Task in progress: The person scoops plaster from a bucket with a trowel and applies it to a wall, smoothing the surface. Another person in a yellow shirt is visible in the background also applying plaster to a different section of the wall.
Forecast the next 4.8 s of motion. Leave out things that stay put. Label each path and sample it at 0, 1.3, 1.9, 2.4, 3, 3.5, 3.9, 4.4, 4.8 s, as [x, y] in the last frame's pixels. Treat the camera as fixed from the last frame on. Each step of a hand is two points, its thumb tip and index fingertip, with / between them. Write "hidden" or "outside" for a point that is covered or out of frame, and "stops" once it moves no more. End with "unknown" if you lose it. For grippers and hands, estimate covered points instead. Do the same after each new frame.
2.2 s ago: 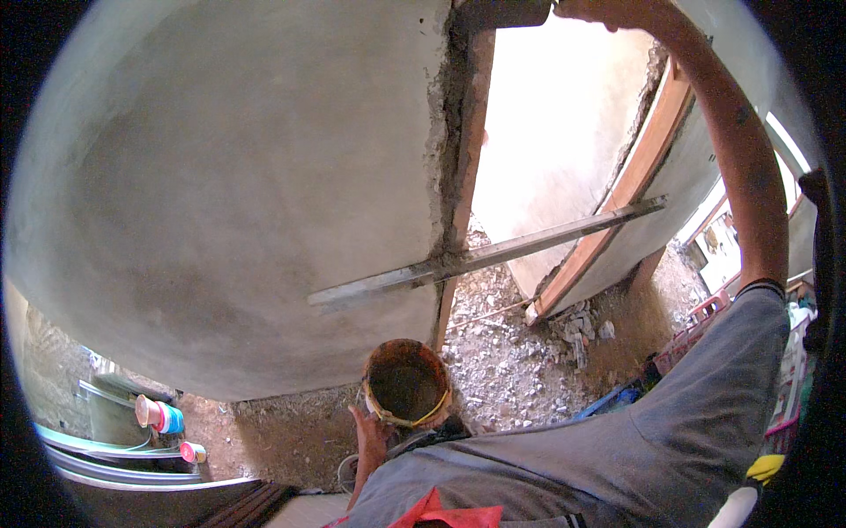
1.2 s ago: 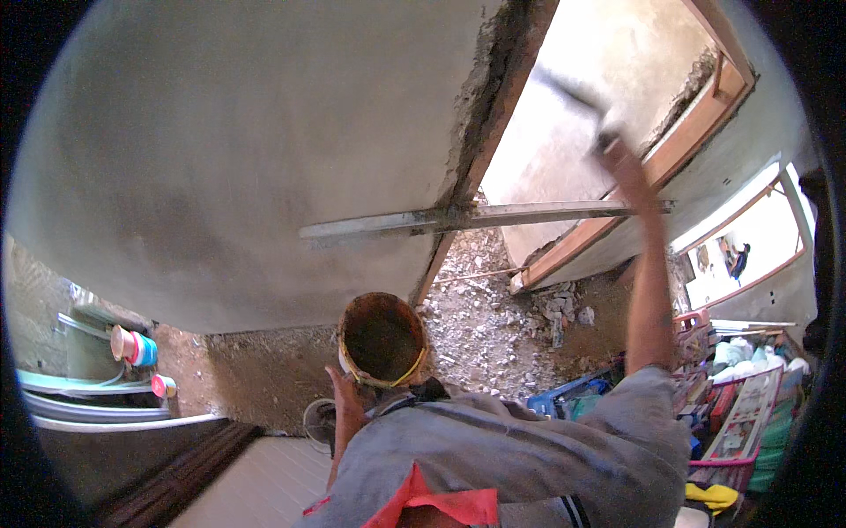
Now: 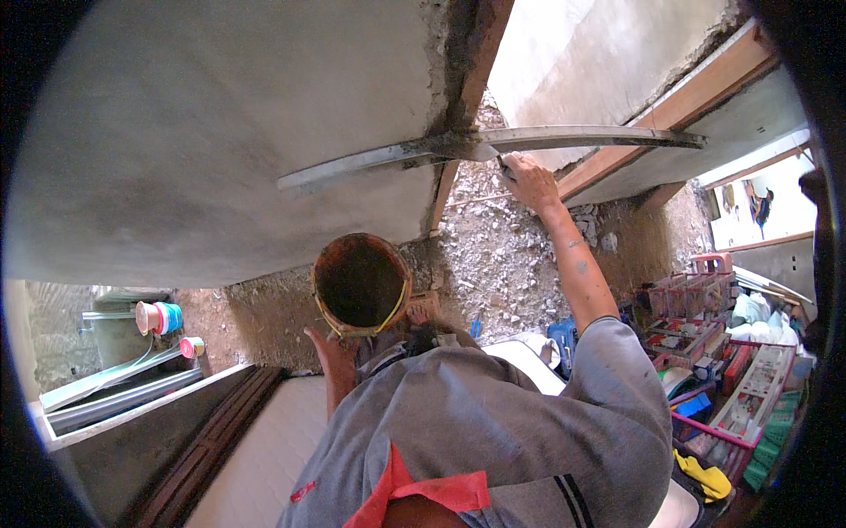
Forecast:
orange plaster bucket with yellow handle: [361, 285] [376, 290] [384, 288] [376, 290] [375, 289] [382, 294] [385, 300] [379, 302] [374, 299]
trowel with wooden handle: [492, 152] [393, 285] [385, 316] [398, 286] [390, 309] [395, 306] [400, 300] [389, 324] [384, 320]
left hand: [304, 331]/[343, 320] [322, 335]/[355, 326] [336, 340]/[368, 331] [329, 340]/[361, 330] [326, 341]/[359, 329] [327, 344]/[361, 333] [330, 349]/[364, 337] [329, 352]/[364, 342] [325, 352]/[358, 337]
right hand: [502, 176]/[510, 161] [400, 289]/[405, 284] [383, 318]/[393, 312] [399, 290]/[407, 284] [398, 317]/[409, 308] [399, 306]/[409, 298] [405, 310]/[412, 300] [385, 333]/[397, 323] [392, 326]/[399, 326]

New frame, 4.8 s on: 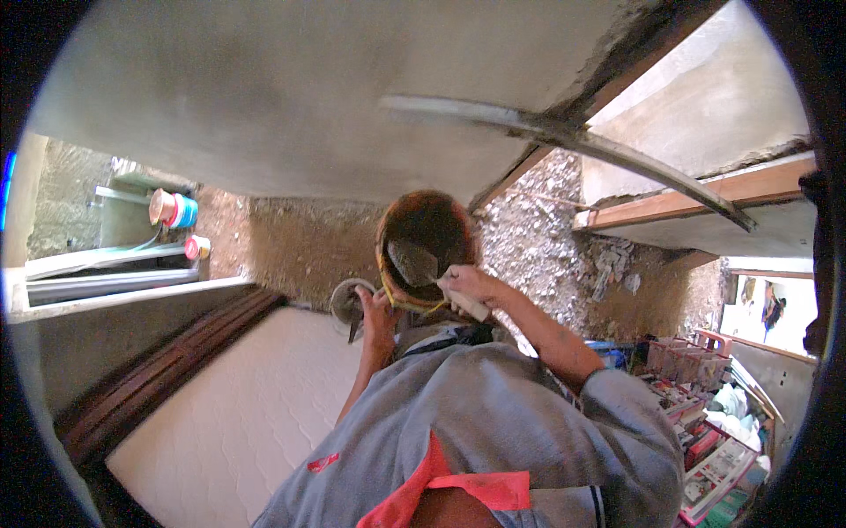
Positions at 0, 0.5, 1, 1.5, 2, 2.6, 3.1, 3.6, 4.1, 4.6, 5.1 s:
orange plaster bucket with yellow handle: [427, 251] [425, 238] [426, 243] [422, 242] [417, 240] [424, 240] [420, 232] [417, 228] [409, 224] [398, 218] [395, 218]
trowel with wooden handle: [431, 275] [771, 165] outside outside hidden hidden [635, 24] outside hidden hidden hidden
left hand: [359, 289]/[396, 284] [353, 264]/[393, 265] [347, 262]/[390, 262] [348, 261]/[394, 263] [346, 263]/[393, 264] [346, 263]/[394, 263] [360, 260]/[386, 260] [373, 252]/[376, 252] [363, 246]/[366, 253] stops
right hand: [438, 283]/[443, 286] [717, 137]/[728, 146] outside unknown

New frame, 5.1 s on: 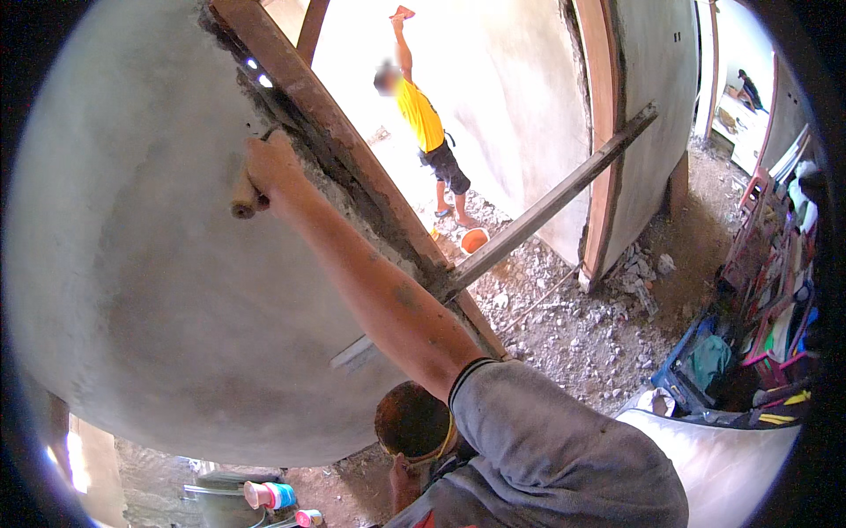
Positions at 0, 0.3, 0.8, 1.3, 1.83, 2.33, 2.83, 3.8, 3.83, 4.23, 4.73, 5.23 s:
orange plaster bucket with yellow handle: [415, 422] [417, 425] [420, 425] [420, 425] [422, 424] [429, 422] [430, 422] [427, 421] [426, 420] [433, 422] stops
trowel with wooden handle: [264, 137] [255, 125] [257, 132] [250, 129] [255, 126] [280, 216] [322, 171] [354, 236] [354, 239] [336, 221] [350, 218] [356, 318]
left hand: [401, 455]/[406, 459] [404, 456]/[412, 456] [406, 457]/[413, 460] [404, 455]/[409, 460] [408, 455]/[416, 455] [414, 458]/[422, 459] [414, 456]/[422, 460] [411, 454]/[418, 458] [411, 454]/[418, 457] [416, 455]/[424, 461] stops
right hand: [251, 141]/[260, 145] [241, 134]/[252, 136] [240, 135]/[250, 138] [241, 124]/[244, 132] [236, 132]/[249, 130] [290, 252]/[302, 252] [325, 199]/[337, 208] [362, 254]/[363, 265] [365, 257]/[367, 268] [351, 251]/[356, 261] [336, 232]/[342, 234] [367, 361]/[373, 345]

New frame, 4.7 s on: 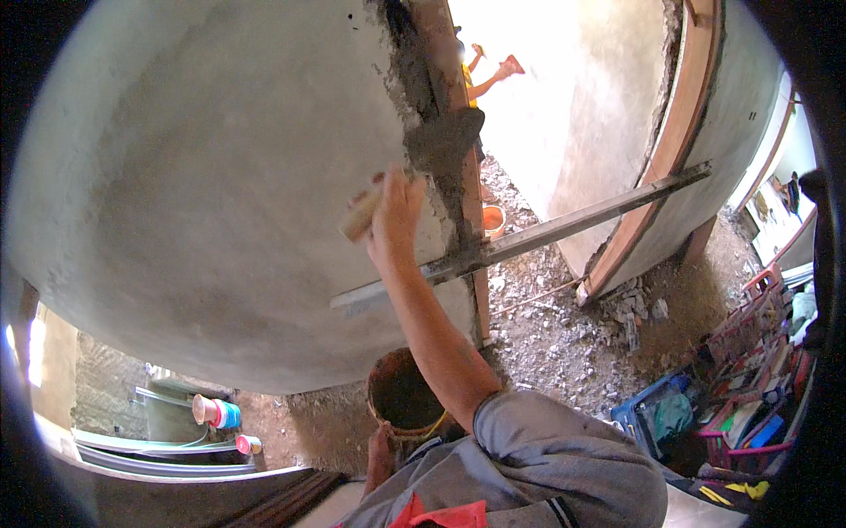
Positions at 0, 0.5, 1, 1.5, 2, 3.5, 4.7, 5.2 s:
orange plaster bucket with yellow handle: [407, 395] [409, 392] [408, 393] [410, 394] [412, 392] [411, 396] [418, 406] [431, 415]
trowel with wooden handle: [415, 158] [383, 266] [435, 246] [391, 148] [481, 323] [429, 377] [423, 400] [451, 388]
left hand: [386, 423]/[394, 428] [386, 424]/[390, 427] [382, 425]/[388, 430] [386, 425]/[392, 428] [385, 426]/[393, 437] [390, 433]/[400, 440] [403, 445]/[415, 450] [409, 452]/[420, 458]
right hand: [397, 168]/[398, 172] [382, 315]/[393, 300] [419, 243]/[416, 246] [364, 174]/[364, 180] [473, 346]/[479, 348] [442, 395]/[449, 386] [433, 397]/[435, 394] [457, 396]/[461, 394]

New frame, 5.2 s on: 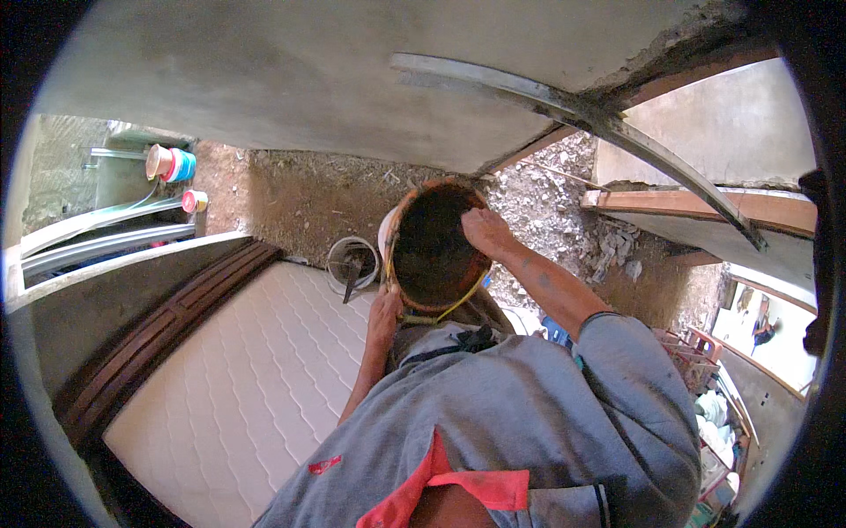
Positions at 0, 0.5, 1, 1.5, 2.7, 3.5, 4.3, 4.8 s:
orange plaster bucket with yellow handle: [438, 248] [410, 247] [435, 245] [440, 254] [441, 245] [449, 263] [454, 252] [438, 231]
trowel with wooden handle: [463, 222] [414, 276] [441, 215] [460, 249] [469, 244] [475, 262] [486, 268] [450, 239]
left hand: [395, 284]/[402, 293] [370, 300]/[386, 303] [402, 293]/[406, 291] [399, 295]/[405, 300] [399, 278]/[405, 292] [402, 284]/[406, 300] [408, 280]/[413, 287] [389, 270]/[399, 278]
right hand: [466, 235]/[469, 234] [412, 271]/[417, 286] [452, 224]/[455, 220] [467, 260]/[465, 257] [457, 252]/[462, 262] [485, 280]/[488, 278] [485, 274]/[503, 276] [487, 265]/[487, 251]

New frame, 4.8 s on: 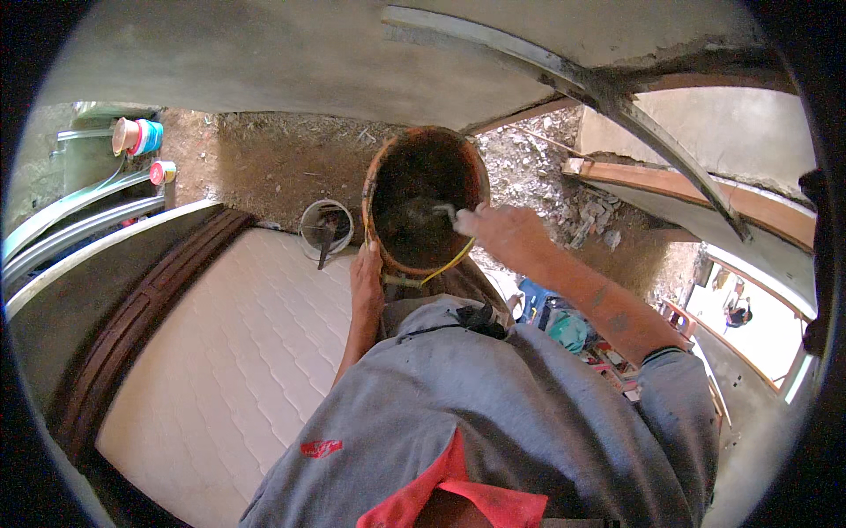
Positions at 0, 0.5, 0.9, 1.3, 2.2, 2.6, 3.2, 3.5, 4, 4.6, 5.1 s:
orange plaster bucket with yellow handle: [426, 202] [422, 217] [412, 208] [421, 219] [429, 216] [421, 206] [427, 223] [415, 218] [423, 211] [429, 211] [430, 220]
trowel with wooden handle: [440, 211] [435, 256] [407, 229] [424, 243] [469, 236] [466, 222] [442, 211] [422, 235] [419, 238] [424, 211] [437, 216]
left hand: [373, 244]/[383, 252] [373, 254]/[384, 264] [358, 251]/[373, 260] [368, 260]/[381, 265] [375, 248]/[389, 249] [367, 243]/[379, 246] [370, 258]/[380, 273] [362, 256]/[376, 267] [365, 251]/[376, 261] [378, 247]/[387, 257] [379, 254]/[390, 258]
right hand: [480, 240]/[479, 226] [438, 273]/[449, 274] [446, 235]/[437, 250] [426, 256]/[442, 248] [476, 233]/[477, 225] [487, 238]/[474, 224] [462, 230]/[449, 209] [436, 259]/[430, 241] [437, 246]/[438, 252] [434, 248]/[433, 230] [442, 225]/[440, 216]

